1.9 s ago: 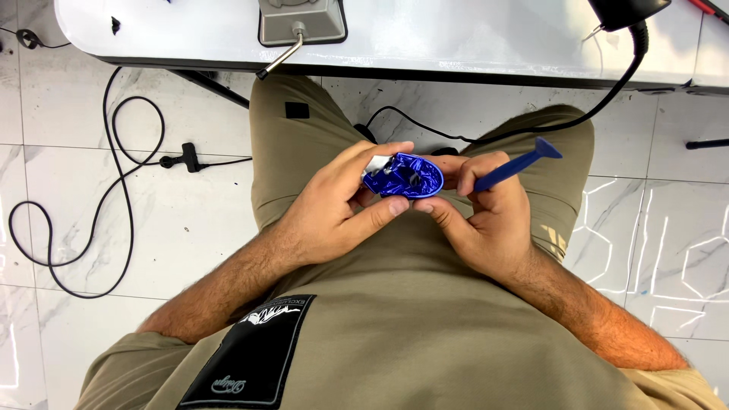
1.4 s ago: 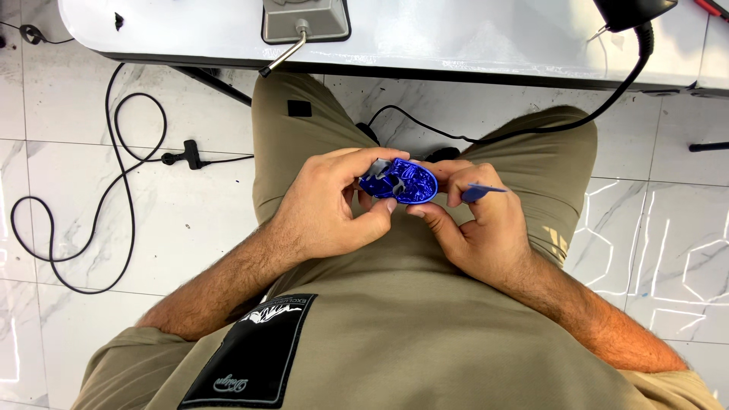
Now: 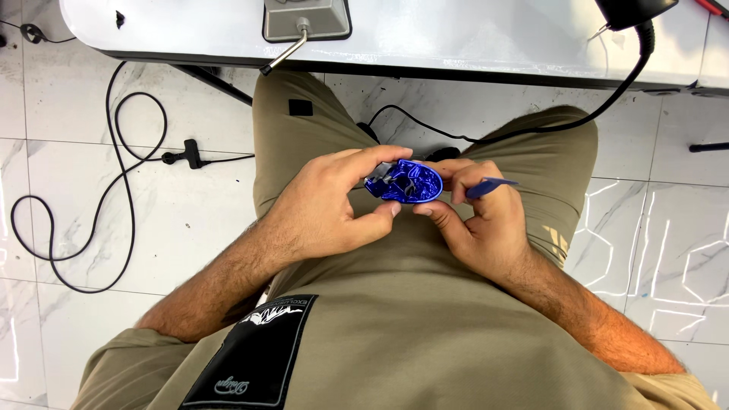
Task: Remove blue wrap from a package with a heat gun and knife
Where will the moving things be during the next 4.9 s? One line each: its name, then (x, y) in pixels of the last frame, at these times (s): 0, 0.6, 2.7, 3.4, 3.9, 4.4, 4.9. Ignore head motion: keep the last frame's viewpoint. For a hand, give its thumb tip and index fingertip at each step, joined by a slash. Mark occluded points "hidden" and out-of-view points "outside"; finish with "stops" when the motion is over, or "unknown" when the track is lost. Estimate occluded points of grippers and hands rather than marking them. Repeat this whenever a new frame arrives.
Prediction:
small part wrapped in shiny blue film: (406, 181) (402, 183) (366, 170) (376, 161) (379, 131) stops
blue plastic pry tool: (486, 187) (480, 194) outside stops
black and red utility knife: (713, 8) (713, 8) outside (601, 225) (466, 131) (444, 132) (444, 144)
left hand: (391, 208)/(410, 155) (394, 206)/(404, 160) (367, 191)/(376, 153) (363, 189)/(396, 141) (379, 164)/(403, 106) (376, 165)/(400, 106) (379, 168)/(402, 113)
right hand: (421, 204)/(460, 203) (412, 202)/(453, 204) outside (601, 243)/(581, 216) (469, 203)/(445, 184) (451, 202)/(428, 182) (447, 203)/(423, 187)

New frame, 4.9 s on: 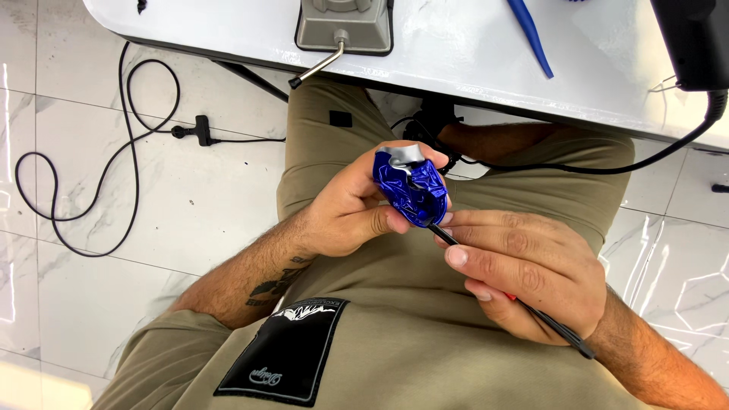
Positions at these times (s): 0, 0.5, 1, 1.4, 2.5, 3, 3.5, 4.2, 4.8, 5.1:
small part wrapped in shiny blue film: (411, 187) (413, 186) (418, 197) (423, 209) (431, 230) (427, 239) (426, 241) (425, 254) stops
black and red utility knife: (510, 293) (507, 296) (511, 304) (534, 319) (557, 338) (573, 355) (561, 355) (628, 359) (575, 335) (544, 336)
left hand: (407, 225)/(437, 161) (410, 222)/(440, 163) (414, 229)/(438, 175) (415, 241)/(440, 188) (419, 263)/(453, 210) (412, 275)/(454, 220) (413, 276)/(454, 223) (415, 282)/(449, 227) (432, 259)/(442, 214) (431, 258)/(442, 218)
right hand: (477, 279)/(453, 256) (476, 277)/(453, 255) (480, 289)/(459, 264) (493, 300)/(468, 273) (503, 320)/(468, 297) (524, 344)/(484, 316) (512, 346)/(478, 313) (563, 369)/(520, 331) (527, 303)/(516, 278) (493, 300)/(477, 286)

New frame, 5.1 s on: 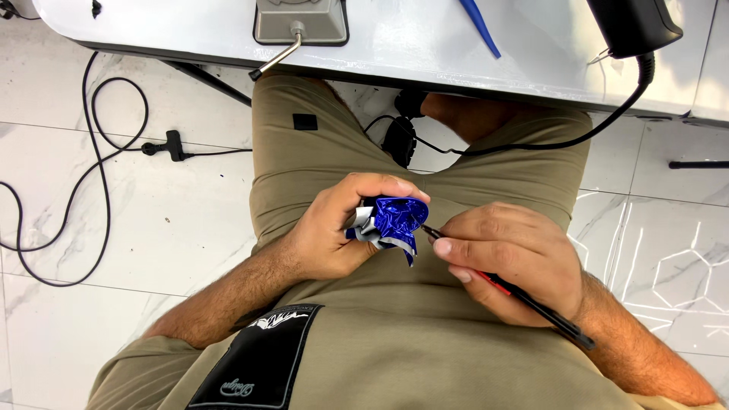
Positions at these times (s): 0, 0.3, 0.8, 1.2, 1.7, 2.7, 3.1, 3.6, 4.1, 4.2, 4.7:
small part wrapped in shiny blue film: (392, 222) (396, 229) (400, 228) (404, 230) (394, 237) stops
black and red utility knife: (507, 287) (510, 287) (526, 281) (479, 230) (472, 228) (510, 290) (495, 295) (479, 302) (503, 306) (501, 306) (494, 306)
left hand: (400, 231)/(405, 190) (394, 230)/(408, 200) (396, 237)/(403, 214) (378, 228)/(410, 220) (392, 238)/(386, 228) (375, 227)/(389, 224) (379, 227)/(391, 231) (379, 227)/(392, 230) (383, 228)/(380, 223) (385, 229)/(381, 223) (388, 234)/(395, 224)
right hand: (459, 260)/(443, 249) (455, 268)/(436, 255) (476, 259)/(457, 244) (425, 221)/(444, 202) (424, 224)/(441, 205) (467, 266)/(447, 255) (455, 263)/(439, 257) (445, 267)/(429, 260) (464, 273)/(447, 267) (464, 274)/(446, 266) (455, 278)/(435, 268)

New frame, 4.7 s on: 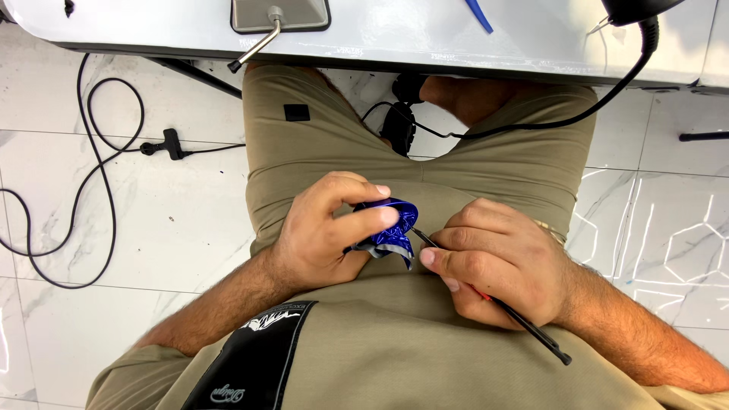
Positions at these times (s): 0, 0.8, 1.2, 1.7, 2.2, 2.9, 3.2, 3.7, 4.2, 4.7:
small part wrapped in shiny blue film: (390, 225) (381, 220) (378, 221) (379, 221) (382, 221) (383, 217) (383, 214) stops
black and red utility knife: (491, 296) (505, 289) (482, 290) (482, 291) (480, 293) (481, 288) (486, 291) (477, 292) (479, 285) (474, 271)
left hand: (382, 224)/(387, 215) (389, 228)/(393, 224) (394, 231)/(388, 224) (396, 230)/(390, 225) (397, 229)/(391, 225) (392, 224)/(392, 221) (387, 224)/(393, 219) (388, 226)/(393, 220) (377, 228)/(391, 217) (389, 223)/(386, 214)
right hand: (450, 268)/(428, 259) (465, 269)/(448, 250) (438, 254)/(418, 251) (435, 258)/(416, 248) (435, 258)/(418, 247) (436, 257)/(424, 246) (440, 260)/(431, 250) (437, 257)/(425, 247) (432, 256)/(431, 245) (428, 246)/(426, 239)

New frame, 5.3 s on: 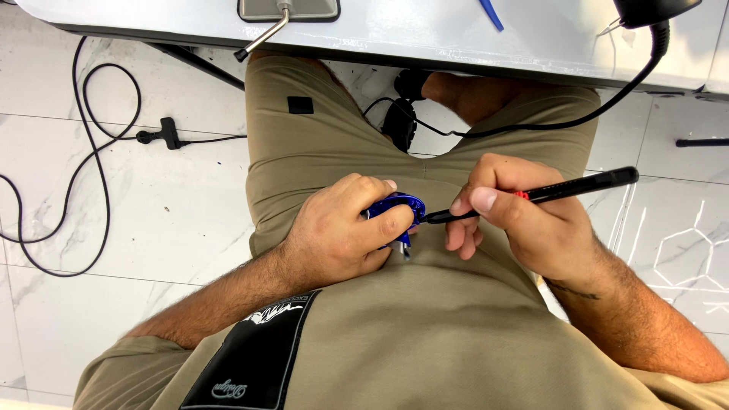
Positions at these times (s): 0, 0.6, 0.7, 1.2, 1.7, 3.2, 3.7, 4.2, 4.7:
small part wrapped in shiny blue film: (396, 210) (395, 208) (395, 208) (395, 211) (397, 209) (403, 177) (398, 186) (409, 188) (404, 192)
black and red utility knife: (529, 197) (530, 252) (528, 261) (502, 276) (596, 235) (461, 178) (458, 187) (455, 188) (460, 187)
left hand: (399, 222)/(406, 214) (399, 224)/(405, 215) (403, 224)/(405, 218) (405, 226)/(405, 218) (394, 224)/(407, 216) (405, 193)/(387, 179) (384, 177)/(377, 183) (407, 197)/(410, 197) (391, 170)/(396, 178)
right hand: (472, 195)/(464, 217) (481, 240)/(470, 220) (471, 248)/(460, 229) (451, 249)/(438, 236) (531, 233)/(512, 202) (405, 203)/(413, 167) (402, 208)/(414, 173) (403, 207)/(412, 178) (406, 211)/(416, 172)

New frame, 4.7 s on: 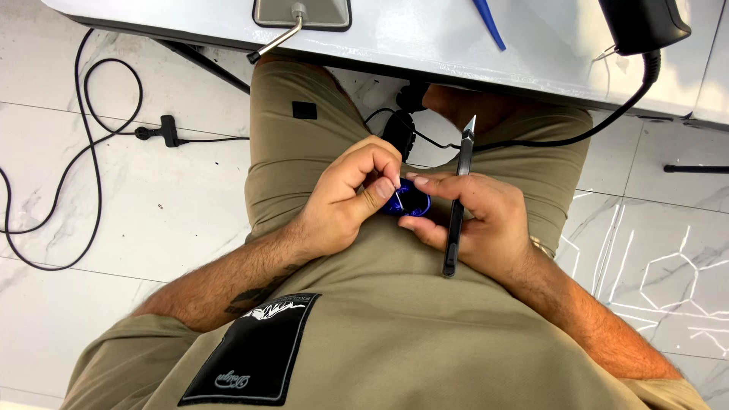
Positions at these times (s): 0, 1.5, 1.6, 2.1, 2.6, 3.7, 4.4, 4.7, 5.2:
small part wrapped in shiny blue film: (406, 199) (397, 212) (395, 212) (398, 218) (401, 217) (410, 208) (408, 192) (407, 191) (406, 197)
black and red utility knife: (460, 197) (445, 201) (444, 201) (452, 209) (447, 208) (480, 202) (468, 186) (458, 185) (450, 181)
left hand: (395, 177)/(398, 185) (380, 210)/(365, 220) (380, 211)/(371, 220) (388, 226)/(386, 215) (385, 210)/(379, 209) (400, 255)/(388, 173) (405, 219)/(406, 163) (396, 192)/(394, 182) (412, 213)/(408, 180)
right hand: (406, 218)/(418, 181) (404, 236)/(407, 191) (403, 237)/(405, 193) (399, 250)/(410, 214) (398, 250)/(408, 213) (422, 240)/(443, 203) (423, 217)/(432, 171) (422, 205)/(422, 163) (429, 194)/(409, 164)

